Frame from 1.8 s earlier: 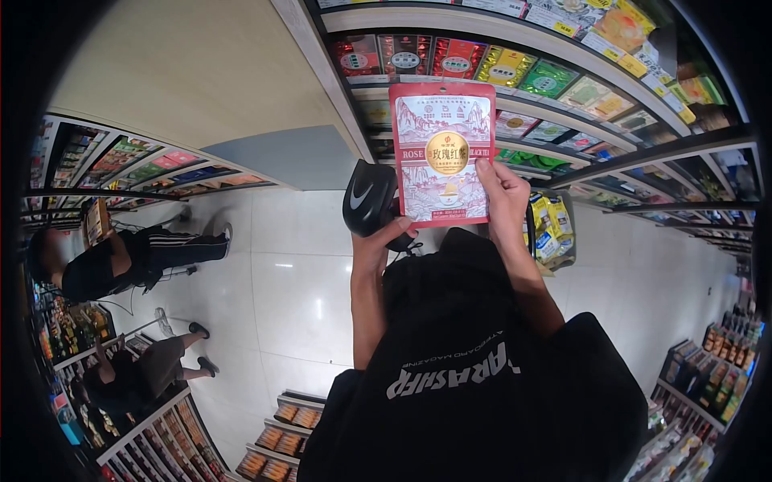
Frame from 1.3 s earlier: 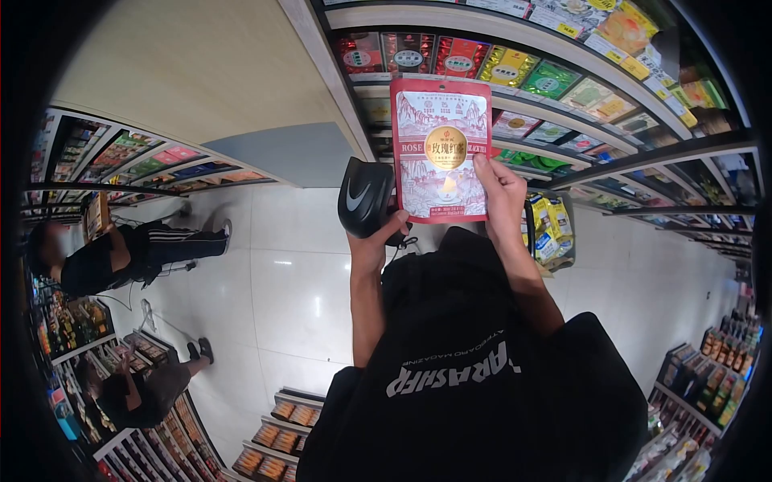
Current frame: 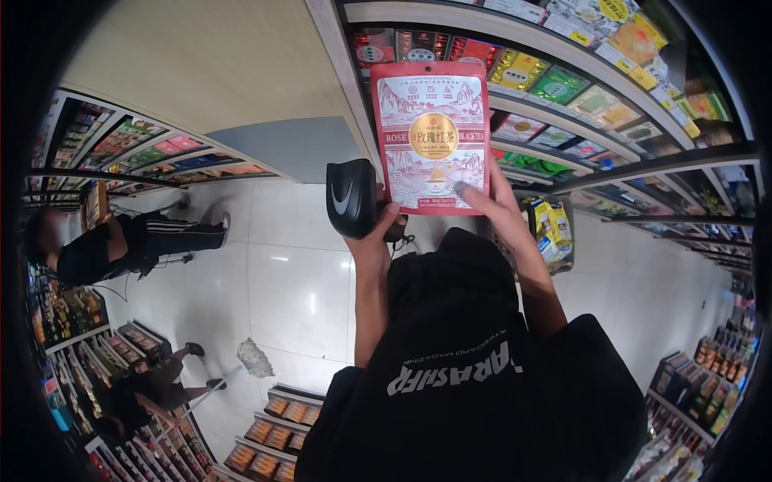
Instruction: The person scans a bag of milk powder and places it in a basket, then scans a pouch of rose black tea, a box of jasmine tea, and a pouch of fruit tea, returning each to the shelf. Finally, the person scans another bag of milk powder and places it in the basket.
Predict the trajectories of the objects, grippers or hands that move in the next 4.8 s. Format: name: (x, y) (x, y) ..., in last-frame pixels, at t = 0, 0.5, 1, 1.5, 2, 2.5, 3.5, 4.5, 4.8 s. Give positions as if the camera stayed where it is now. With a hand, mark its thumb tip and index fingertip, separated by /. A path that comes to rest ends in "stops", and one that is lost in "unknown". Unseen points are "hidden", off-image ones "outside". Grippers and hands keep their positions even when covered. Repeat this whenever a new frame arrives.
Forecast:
black handheld barcode scanner: (352, 200) (344, 200) (343, 198) (342, 194) (407, 224) (533, 258) (530, 272) (549, 246) (554, 242)
red rose black tea pouch: (432, 139) (427, 140) (420, 134) (418, 135) (478, 150) (530, 161) (580, 198) (611, 228) (614, 228)
left hand: (398, 206)/(377, 184) (390, 205)/(369, 184) (390, 204)/(372, 180) (389, 203)/(365, 177) (432, 209)/(406, 194) (519, 243)/(522, 224) (539, 254)/(534, 230) (570, 270)/(558, 235) (573, 265)/(564, 232)
right hand: (465, 182)/(468, 144) (462, 215)/(459, 152) (465, 196)/(455, 156) (459, 201)/(452, 164) (488, 160)/(485, 141) (540, 195)/(525, 183) (596, 220)/(579, 201) (622, 244)/(608, 224) (623, 246)/(610, 227)

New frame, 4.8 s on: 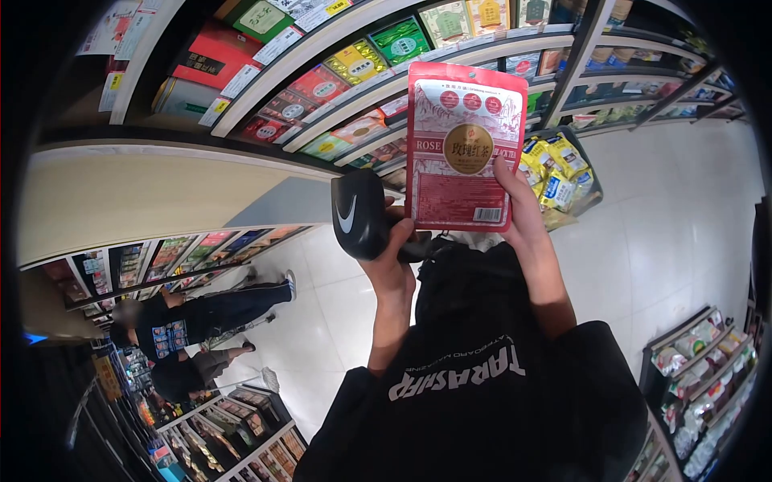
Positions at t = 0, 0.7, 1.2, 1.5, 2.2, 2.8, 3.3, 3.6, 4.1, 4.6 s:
black handheld barcode scanner: (361, 216) (371, 207) (382, 203) (393, 204) (385, 224) (368, 227) (371, 216) (380, 207) (455, 230) (459, 226)
red rose black tea pouch: (464, 148) (470, 145) (484, 137) (493, 135) (495, 144) (476, 151) (475, 147) (485, 139) (504, 114) (497, 115)
left hand: (410, 223)/(384, 197) (422, 211)/(388, 189) (434, 205)/(400, 180) (445, 202)/(411, 177) (444, 219)/(409, 193) (423, 223)/(387, 204) (423, 215)/(388, 196) (431, 207)/(398, 183) (467, 256)/(455, 218) (475, 251)/(462, 223)
right hand: (502, 157)/(475, 147) (505, 154)/(484, 144) (517, 145)/(494, 135) (526, 143)/(502, 134) (532, 157)/(506, 140) (510, 164)/(490, 149) (507, 157)/(486, 145) (515, 148)/(494, 138) (523, 134)/(504, 129) (516, 135)/(498, 129)

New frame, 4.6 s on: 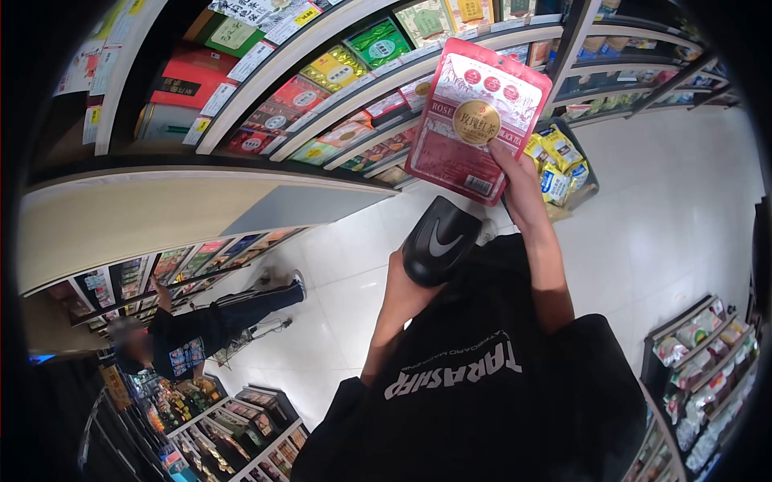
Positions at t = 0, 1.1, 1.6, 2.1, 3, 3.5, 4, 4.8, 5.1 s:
black handheld barcode scanner: (440, 241) (331, 220) (346, 217) (308, 260) (305, 246) (307, 219) (304, 219) (281, 200) (239, 186)
red rose black tea pouch: (476, 122) (411, 198) (400, 229) (365, 116) hidden hidden (263, 135) (263, 135) hidden
white and blue floral jasmine tea box: hidden hidden outside outside outside outside outside outside (331, 74)
left hand: (457, 265)/(443, 237) (352, 217)/(354, 201) (360, 216)/(371, 211) (312, 249)/(319, 248) (309, 238)/(317, 237) (317, 215)/(321, 214) (314, 214)/(318, 214) (293, 199)/(295, 191) (245, 193)/(257, 164)
right hand: (497, 144)/(480, 136) (435, 252)/(414, 203) (410, 227)/(384, 211) (391, 120)/(372, 106) (372, 118)/(362, 95) (391, 128)/(375, 101) (249, 4)/outside (175, 55)/(149, 42) (171, 102)/(176, 77)

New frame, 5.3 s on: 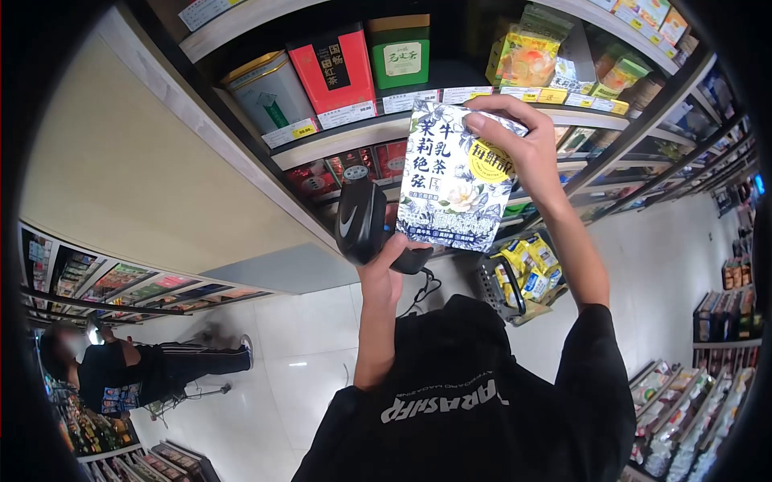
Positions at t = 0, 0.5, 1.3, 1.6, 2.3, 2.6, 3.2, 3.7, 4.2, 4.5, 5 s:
black handheld barcode scanner: (362, 224) (352, 239) (342, 244) (341, 240) (390, 246) (379, 241) (350, 246) (347, 243) (343, 245) (342, 248) (343, 253)
white and blue floral jasmine tea box: (458, 177) (444, 190) (444, 191) (432, 185) (458, 185) (463, 185) (428, 200) (430, 200) (428, 203) stops
left hand: (401, 235)/(389, 203) (396, 247)/(376, 222) (387, 245)/(371, 226) (384, 240)/(367, 224) (445, 249)/(403, 213) (432, 243)/(395, 211) (403, 246)/(368, 225) (401, 244)/(362, 220) (398, 245)/(361, 224) (396, 247)/(361, 228) (397, 253)/(361, 232)
right hand: (473, 123)/(470, 110) (453, 134)/(446, 127) (515, 155)/(486, 119) (463, 217)/(456, 184) (446, 228)/(476, 164) (518, 197)/(473, 174) (495, 202)/(462, 180) (488, 204)/(456, 181) (478, 209)/(452, 187) (475, 212)/(448, 191) (476, 217)/(450, 195)

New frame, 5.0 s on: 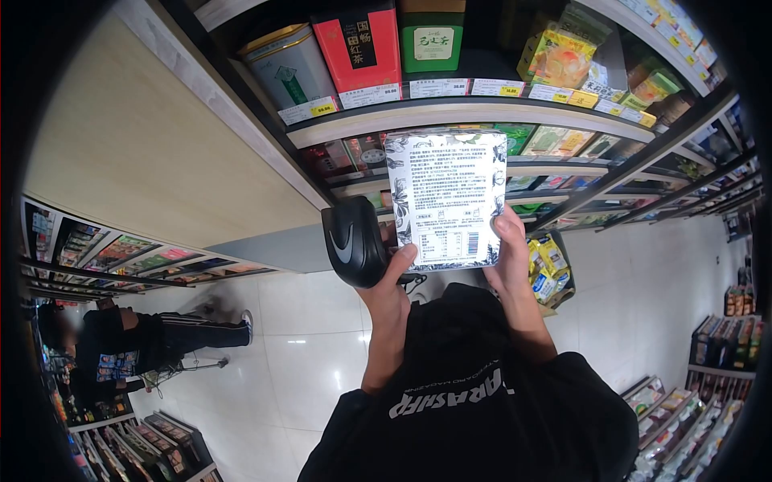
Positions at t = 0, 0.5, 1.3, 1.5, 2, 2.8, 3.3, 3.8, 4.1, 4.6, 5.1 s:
black handheld barcode scanner: (356, 242) (365, 251) (384, 260) (344, 242) (366, 223) (365, 226) (452, 270) (497, 267) (498, 274) (459, 267) (475, 246)
white and blue floral jasmine tea box: (448, 200) (456, 198) (460, 206) (438, 200) (430, 217) (457, 219) (499, 184) (535, 209) (523, 219) (509, 241) (512, 246)
left hand: (414, 248)/(377, 222) (422, 254)/(386, 224) (434, 262)/(409, 234) (385, 239)/(371, 226) (391, 232)/(404, 217) (405, 234)/(381, 213) (481, 291)/(467, 277) (524, 290)/(512, 280) (521, 292)/(509, 283) (496, 272)/(469, 248) (500, 258)/(500, 240)
right hand: (500, 218)/(473, 191) (489, 209)/(477, 189) (493, 205)/(465, 193) (497, 205)/(482, 184) (460, 260)/(457, 217) (489, 206)/(490, 179) (537, 213)/(527, 186) (573, 243)/(573, 213) (567, 249)/(564, 222) (573, 271)/(576, 223) (594, 270)/(626, 226)

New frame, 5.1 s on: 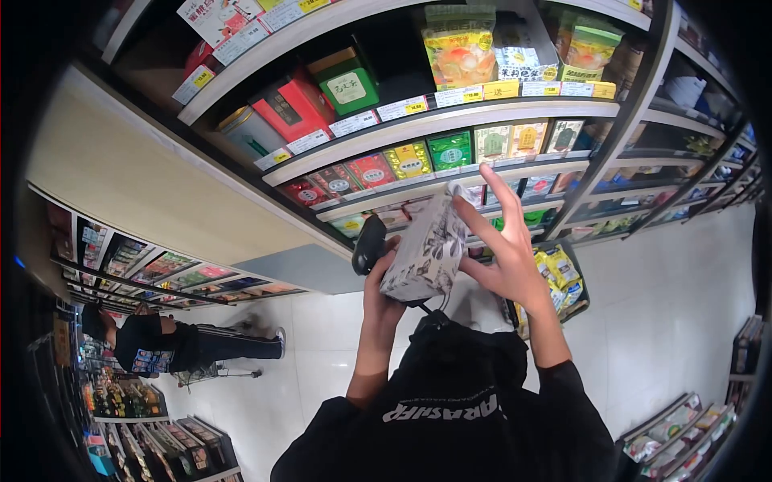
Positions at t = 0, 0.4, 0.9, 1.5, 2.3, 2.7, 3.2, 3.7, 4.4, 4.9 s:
black handheld barcode scanner: (369, 246) (356, 266) (342, 286) (338, 297) (377, 289) (388, 320) (386, 352) (390, 319) (409, 264) (402, 166)
white and blue floral jasmine tea box: (427, 247) (422, 186) (392, 68) (389, 73) (395, 70) stops
yellow-green fruit tea pouch: (462, 52) (462, 52) (462, 52) (462, 52) (462, 52) (462, 52) (462, 52) (462, 52) (464, 56) (477, 97)
left hand: (392, 255)/(401, 241) (372, 266)/(378, 266) (361, 288)/(362, 288) (355, 294)/(357, 297) (394, 290)/(394, 293) (392, 334)/(384, 331) (395, 364)/(388, 364) (396, 334)/(392, 335) (417, 277)/(415, 279) (415, 184)/(430, 156)
right hand: (461, 255)/(461, 199) (459, 188)/(456, 149) (408, 72)/(402, 40) (399, 60)/(384, 34) (512, 335)/(521, 328) (502, 313)/(510, 306) (502, 309)/(506, 311) (518, 208)/(531, 193) (476, 31)/(477, 19) (507, 55)/(512, 40)

